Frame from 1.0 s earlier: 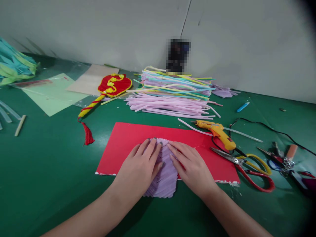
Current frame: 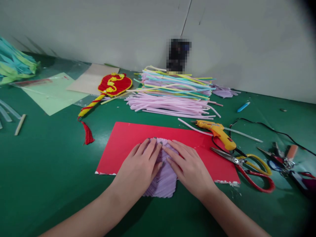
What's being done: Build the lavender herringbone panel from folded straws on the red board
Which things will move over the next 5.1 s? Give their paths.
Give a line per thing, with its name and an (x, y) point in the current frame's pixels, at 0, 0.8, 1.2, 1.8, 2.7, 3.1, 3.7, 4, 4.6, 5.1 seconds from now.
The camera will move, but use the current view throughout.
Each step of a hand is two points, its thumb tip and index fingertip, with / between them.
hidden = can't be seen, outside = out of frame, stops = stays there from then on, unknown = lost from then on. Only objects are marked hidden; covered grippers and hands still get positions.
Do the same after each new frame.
left hand: (160, 160)/(161, 145) (160, 160)/(161, 145) (160, 160)/(161, 144) (160, 160)/(161, 145) (160, 160)/(161, 144) (160, 160)/(161, 144) (167, 166)/(165, 141) (173, 174)/(169, 146) stops
right hand: (170, 160)/(163, 148) (172, 158)/(166, 146) (175, 155)/(168, 144) (173, 158)/(164, 146) (167, 157)/(165, 140) (167, 157)/(163, 140) (173, 154)/(172, 135) (174, 154)/(170, 137) stops

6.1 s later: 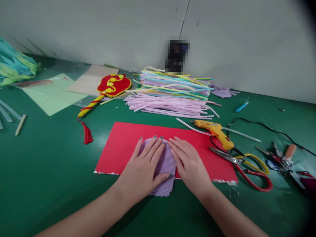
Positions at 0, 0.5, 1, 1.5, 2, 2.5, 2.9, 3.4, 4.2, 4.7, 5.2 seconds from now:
lavender herringbone panel: (158, 167) (158, 167) (158, 167) (158, 167) (157, 167) (159, 169) (168, 158) (167, 161) (167, 160) stops
left hand: (171, 174)/(167, 145) (171, 174)/(166, 145) (171, 174)/(166, 145) (171, 174)/(166, 145) (153, 148)/(150, 140) (157, 147)/(153, 140) (168, 141)/(167, 135) (170, 143)/(167, 139) (171, 143)/(168, 139) (170, 143)/(166, 141) (165, 138)/(165, 131)
right hand: (175, 154)/(167, 142) (175, 153)/(168, 142) (173, 154)/(168, 141) (173, 154)/(167, 142) (173, 153)/(171, 141) (171, 150)/(176, 144) (183, 141)/(185, 135) (181, 144)/(177, 139) (183, 143)/(178, 136) (183, 143)/(178, 137) (183, 141)/(178, 134)

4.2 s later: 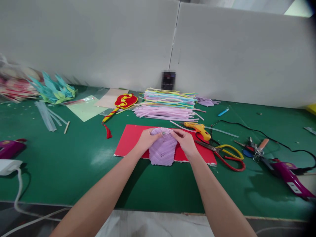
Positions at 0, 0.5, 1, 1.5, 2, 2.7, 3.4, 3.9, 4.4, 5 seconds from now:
single pale lavender pipe-cleaner straw: (182, 128) (182, 128) (182, 128) (182, 128) (177, 130) (171, 129) (172, 131) (174, 130) (177, 131) (175, 130)
left hand: (164, 133)/(163, 132) (163, 133)/(162, 134) (160, 130)/(160, 127) (153, 128)/(154, 124) (155, 132)/(155, 124) (162, 132)/(166, 131) (160, 129)/(161, 127) (163, 134)/(160, 131) (163, 132)/(161, 132) (165, 136)/(163, 136)
right hand: (172, 133)/(170, 131) (172, 133)/(169, 131) (171, 132)/(169, 129) (182, 131)/(180, 126) (181, 131)/(178, 132) (172, 132)/(168, 132) (168, 132)/(165, 129) (171, 130)/(169, 133) (169, 132)/(167, 133) (171, 131)/(170, 134)

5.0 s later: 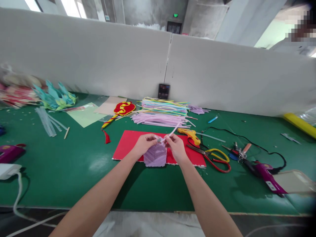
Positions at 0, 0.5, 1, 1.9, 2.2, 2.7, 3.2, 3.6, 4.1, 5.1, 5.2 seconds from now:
single pale lavender pipe-cleaner straw: (169, 135) (174, 134) (168, 135) (167, 135) (167, 135) (168, 136) (167, 137) (167, 137) (167, 136) (159, 144) (159, 144)
left hand: (160, 140)/(159, 141) (151, 143)/(148, 139) (154, 138)/(152, 136) (155, 136)/(155, 134) (155, 136)/(155, 133) (159, 142)/(163, 139) (156, 138)/(158, 139) (159, 140)/(158, 142) (152, 141)/(150, 137) (152, 134)/(152, 134) (151, 133)/(152, 133)
right hand: (165, 137)/(165, 139) (172, 133)/(170, 135) (165, 137)/(164, 135) (165, 137)/(167, 135) (167, 136)/(167, 134) (166, 136)/(167, 138) (164, 137)/(164, 138) (164, 137)/(165, 138) (166, 136)/(166, 136) (159, 145)/(157, 144) (159, 145)/(157, 145)

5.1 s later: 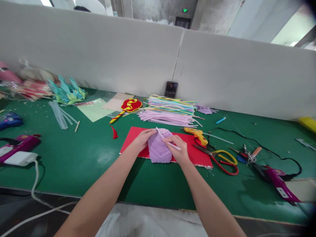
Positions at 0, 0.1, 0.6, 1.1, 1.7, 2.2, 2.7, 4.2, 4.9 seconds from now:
single pale lavender pipe-cleaner straw: (167, 142) (167, 141) (167, 142) (168, 141) (169, 140) (171, 140) (173, 139) (178, 142) (177, 142)
left hand: (159, 131)/(159, 131) (158, 131)/(159, 130) (156, 131)/(157, 130) (159, 133)/(160, 130) (160, 132)/(159, 129) (160, 131)/(159, 129) (161, 133)/(160, 130) (165, 136)/(164, 134) (163, 135)/(162, 136)
right hand: (166, 142)/(164, 142) (166, 143)/(163, 142) (166, 143)/(165, 142) (166, 142)/(167, 144) (167, 140)/(169, 142) (168, 140)/(169, 140) stops

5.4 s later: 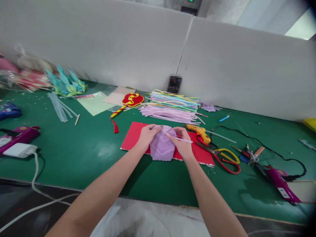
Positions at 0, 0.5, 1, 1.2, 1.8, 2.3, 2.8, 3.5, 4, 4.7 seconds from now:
right hand: (169, 136)/(173, 129) (168, 136)/(170, 136) stops

